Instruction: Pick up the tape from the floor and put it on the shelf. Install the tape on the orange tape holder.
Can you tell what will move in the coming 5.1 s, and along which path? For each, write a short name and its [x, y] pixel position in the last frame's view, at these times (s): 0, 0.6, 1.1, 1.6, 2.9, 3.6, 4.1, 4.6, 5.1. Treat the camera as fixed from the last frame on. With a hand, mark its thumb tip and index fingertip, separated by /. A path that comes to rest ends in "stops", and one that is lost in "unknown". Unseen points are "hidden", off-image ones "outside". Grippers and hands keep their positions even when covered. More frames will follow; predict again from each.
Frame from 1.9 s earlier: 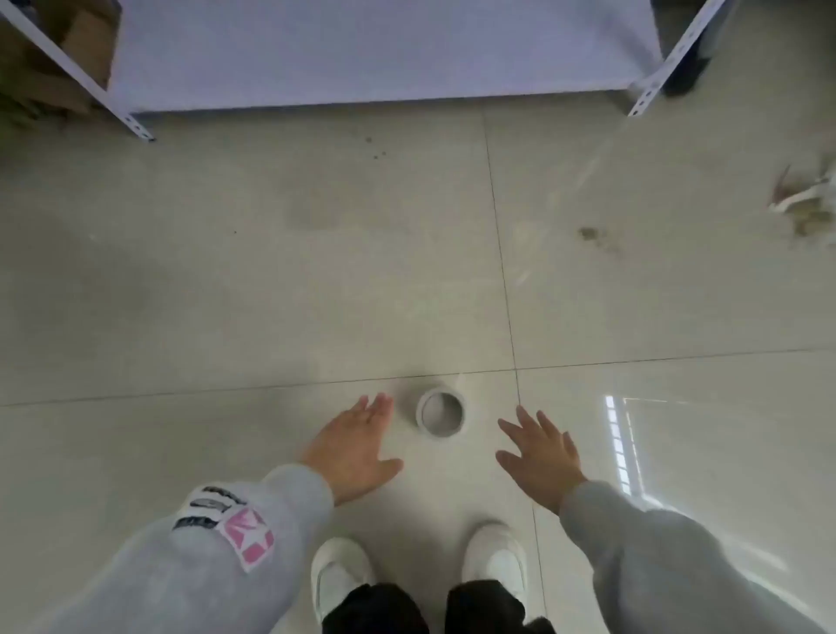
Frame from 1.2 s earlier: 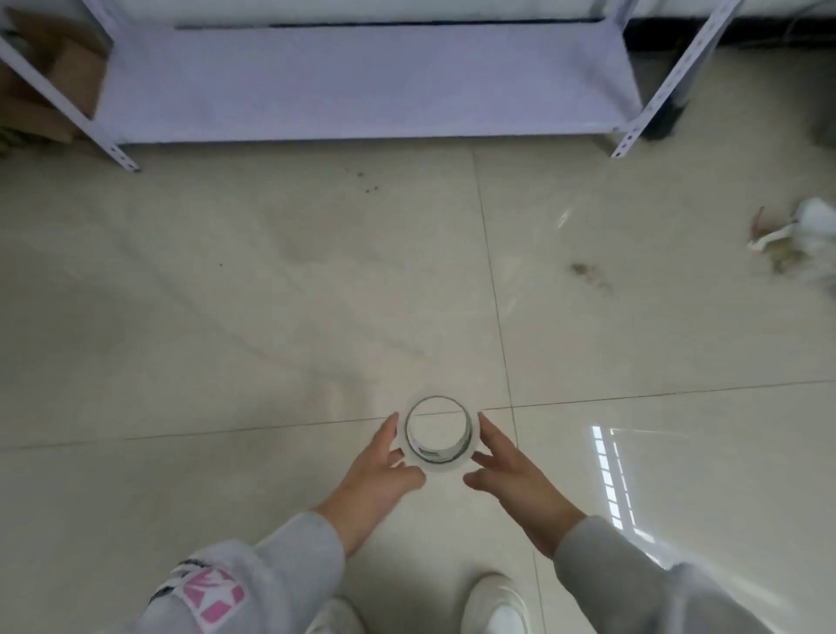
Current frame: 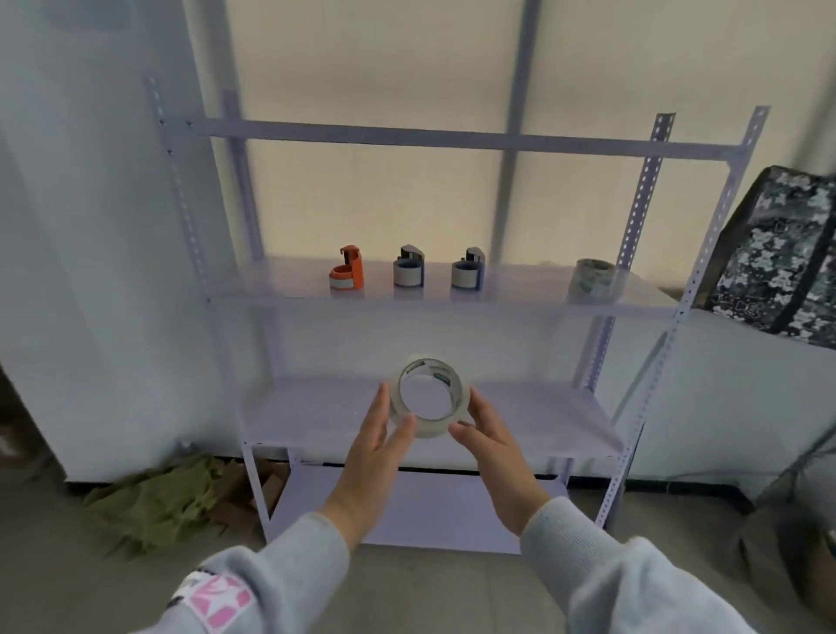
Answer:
wide clear tape roll: [430, 395] [364, 301] [291, 259] [294, 258] [292, 249] [292, 249] [292, 249] [292, 249] [297, 256]
narrow white tape roll: [341, 282] [341, 282] [341, 282] [341, 282] [349, 277] [320, 243] [247, 259] [252, 271] [252, 271]
left hand: [416, 410]/[388, 374] [351, 307]/[336, 294] [296, 273]/[284, 258] [300, 272]/[286, 270] [354, 271]/[336, 259] [313, 255]/[307, 232] [235, 242]/[230, 246] [241, 243]/[230, 254] [283, 248]/[282, 254]
right hand: [450, 429]/[454, 386] [377, 313]/[387, 293] [298, 267]/[301, 256] [296, 273]/[297, 252] [338, 277]/[353, 255] [312, 264]/[327, 238] [252, 278]/[257, 253] [266, 284]/[260, 263] [298, 271]/[306, 259]

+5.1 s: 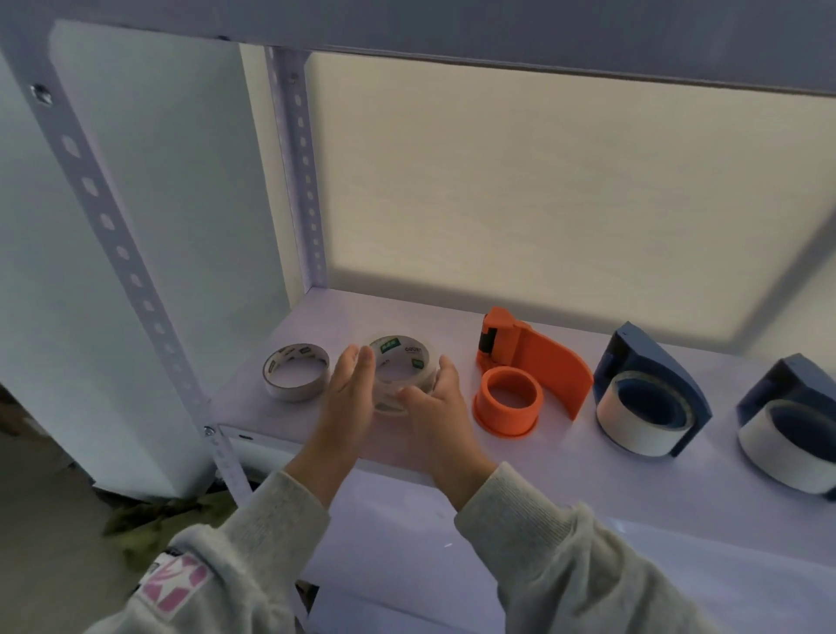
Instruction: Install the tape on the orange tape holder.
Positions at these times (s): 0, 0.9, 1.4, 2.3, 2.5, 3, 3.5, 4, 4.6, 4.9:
wide clear tape roll: [400, 371] [521, 376] [522, 396] [533, 400] [553, 411] [554, 424] [564, 431] [558, 441] [560, 444] [562, 447]
orange tape dispenser: [525, 374] [525, 374] [525, 374] [518, 366] [529, 365] [527, 368] [548, 377] [537, 381] [539, 382] [545, 383]
left hand: [370, 342]/[363, 335] [506, 359]/[517, 353] [501, 378]/[510, 372] [484, 392]/[501, 386] [514, 399]/[515, 384] [528, 399]/[495, 377] [562, 422]/[536, 399] [579, 436]/[571, 413] [573, 446]/[576, 421] [587, 457]/[585, 425]
right hand: [397, 396]/[415, 354] [524, 418]/[534, 357] [534, 423]/[540, 373] [489, 433]/[547, 374] [522, 447]/[551, 400] [546, 482]/[547, 436] [579, 429]/[558, 425] [568, 437]/[575, 403] [534, 394]/[540, 398] [556, 386]/[552, 385]

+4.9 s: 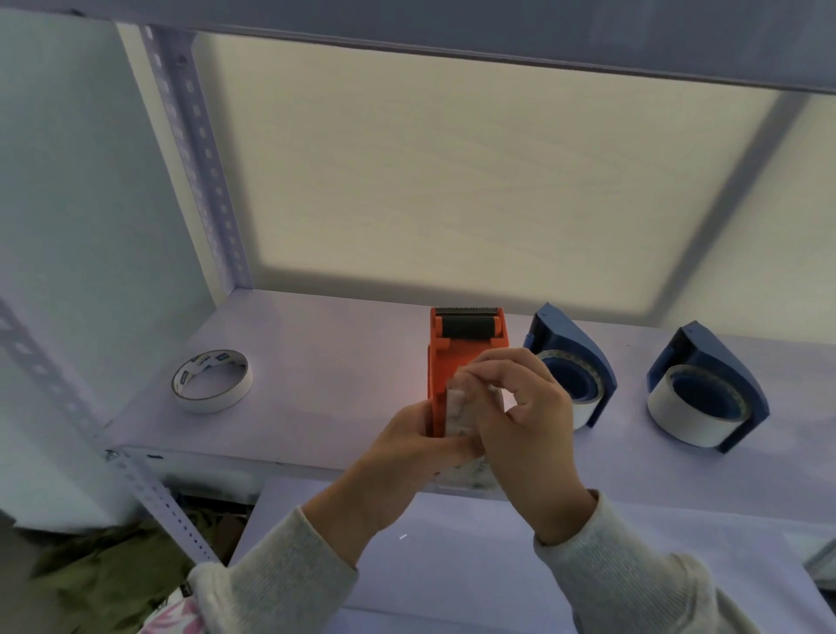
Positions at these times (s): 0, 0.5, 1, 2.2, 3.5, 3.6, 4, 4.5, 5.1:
wide clear tape roll: [470, 431] [488, 422] [525, 456] [459, 429] [484, 448] [481, 447] [486, 460] [476, 454] [460, 446]
orange tape dispenser: [464, 369] [440, 370] [434, 380] [442, 372] [482, 396] [486, 397] [496, 411] [503, 410] [506, 413]
left hand: [493, 439]/[495, 407] [442, 374]/[460, 380] [432, 343]/[464, 361] [496, 445]/[472, 392] [514, 485]/[495, 439] [513, 486]/[494, 436] [513, 529]/[498, 439] [518, 506]/[498, 441] [489, 496]/[479, 434]
right hand: [466, 372]/[462, 371] [516, 360]/[513, 365] [562, 340]/[545, 345] [474, 373]/[476, 356] [514, 321]/[520, 326] [515, 318]/[521, 323] [533, 291]/[544, 289] [525, 294]/[535, 292] [560, 321]/[560, 306]

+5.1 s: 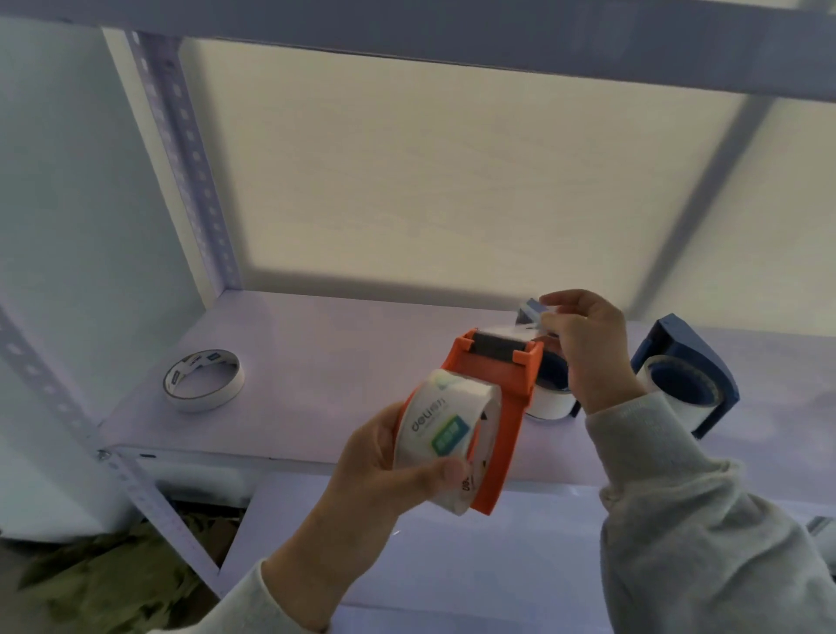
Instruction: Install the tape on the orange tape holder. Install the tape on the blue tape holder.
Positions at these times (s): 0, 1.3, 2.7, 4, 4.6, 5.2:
wide clear tape roll: [447, 435] [406, 385] [407, 381] stops
orange tape dispenser: [487, 399] [430, 360] stops
wide white tape roll: [550, 397] [550, 397] [550, 397] [593, 387] [602, 375] [417, 314]
left hand: [471, 475]/[464, 421] [370, 375]/[414, 366] [376, 361]/[364, 408] [545, 375]/[541, 350] [556, 363]/[575, 350] [358, 319]/[371, 297]
right hand: [542, 315]/[541, 300] [390, 429]/[445, 332] [405, 425]/[457, 329] [585, 420]/[601, 381] [592, 400]/[614, 354] [428, 368]/[453, 297]

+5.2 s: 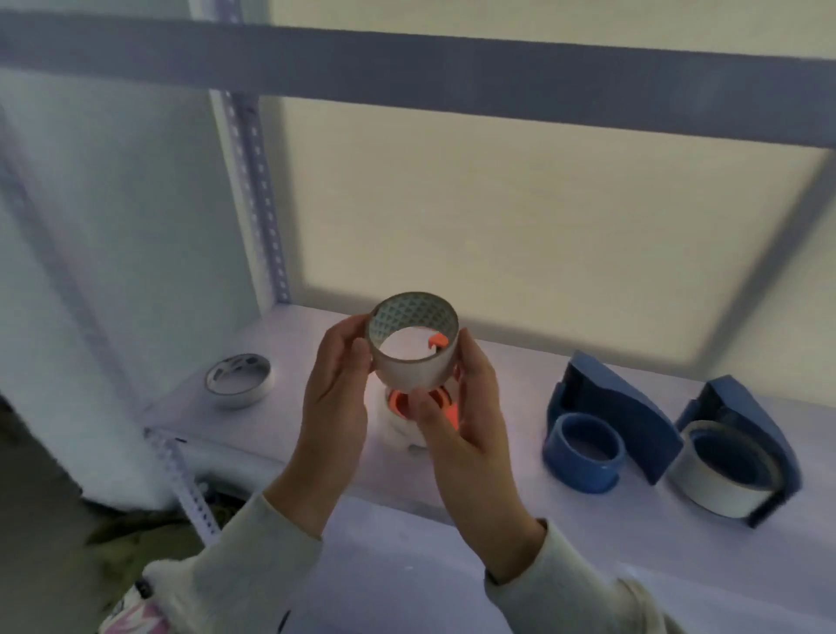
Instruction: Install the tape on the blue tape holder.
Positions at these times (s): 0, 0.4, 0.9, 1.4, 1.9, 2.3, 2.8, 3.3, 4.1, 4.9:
wide white tape roll: [413, 340] [237, 344] [230, 355] [234, 356] stops
narrow clear tape roll: outside outside outside outside outside outside outside outside outside [788, 401]
left hand: [359, 339]/[376, 320] [207, 385]/[213, 319] [211, 390]/[198, 334] [209, 402]/[195, 338] [206, 377]/[170, 327] [291, 335]/[262, 274] [577, 371]/[559, 299] outside outside [816, 477]/[812, 409]
right hand: [414, 394]/[448, 327] [258, 398]/[272, 330] [240, 395]/[229, 340] [243, 398]/[248, 343] [249, 397]/[281, 340] [317, 352]/[328, 286] [615, 391]/[638, 337] outside outside outside

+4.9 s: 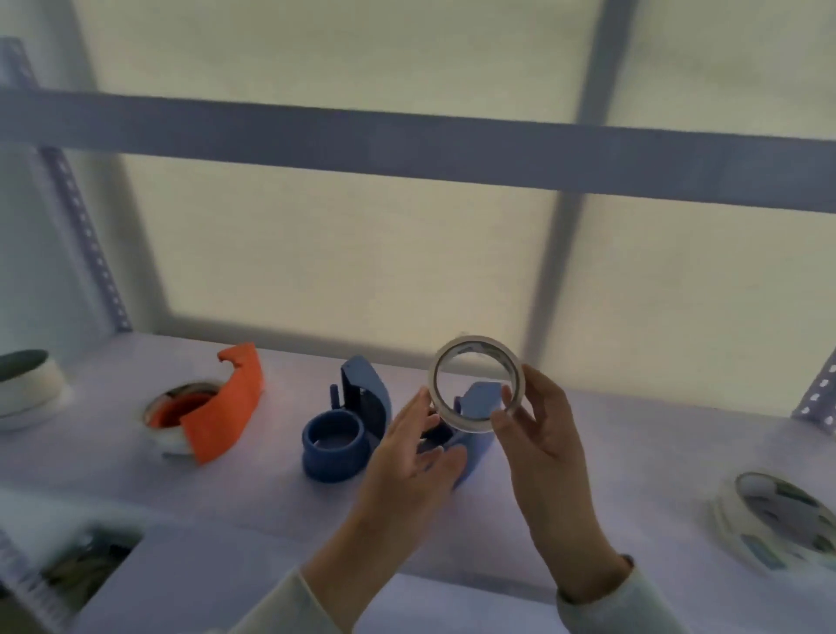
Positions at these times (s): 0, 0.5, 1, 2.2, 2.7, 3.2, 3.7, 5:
blue tape dispenser: [347, 421] [347, 421] [347, 421] [347, 421] [324, 445] [310, 457] [295, 467] [295, 462]
narrow clear tape roll: [477, 383] [250, 355] [319, 421] [311, 444] [270, 455] [275, 461] [266, 468] [286, 470]
left hand: [462, 445]/[460, 385] [219, 406]/[223, 358] [299, 457]/[302, 420] [282, 425]/[283, 426] [273, 460]/[279, 399] [279, 485]/[277, 410] [276, 458]/[274, 405] [264, 496]/[264, 405]
right hand: [500, 413]/[514, 371] [255, 382]/[279, 343] [320, 435]/[354, 403] [335, 443]/[336, 418] [300, 398]/[290, 415] [292, 418]/[286, 417] [290, 431]/[294, 399] [355, 419]/[349, 406]

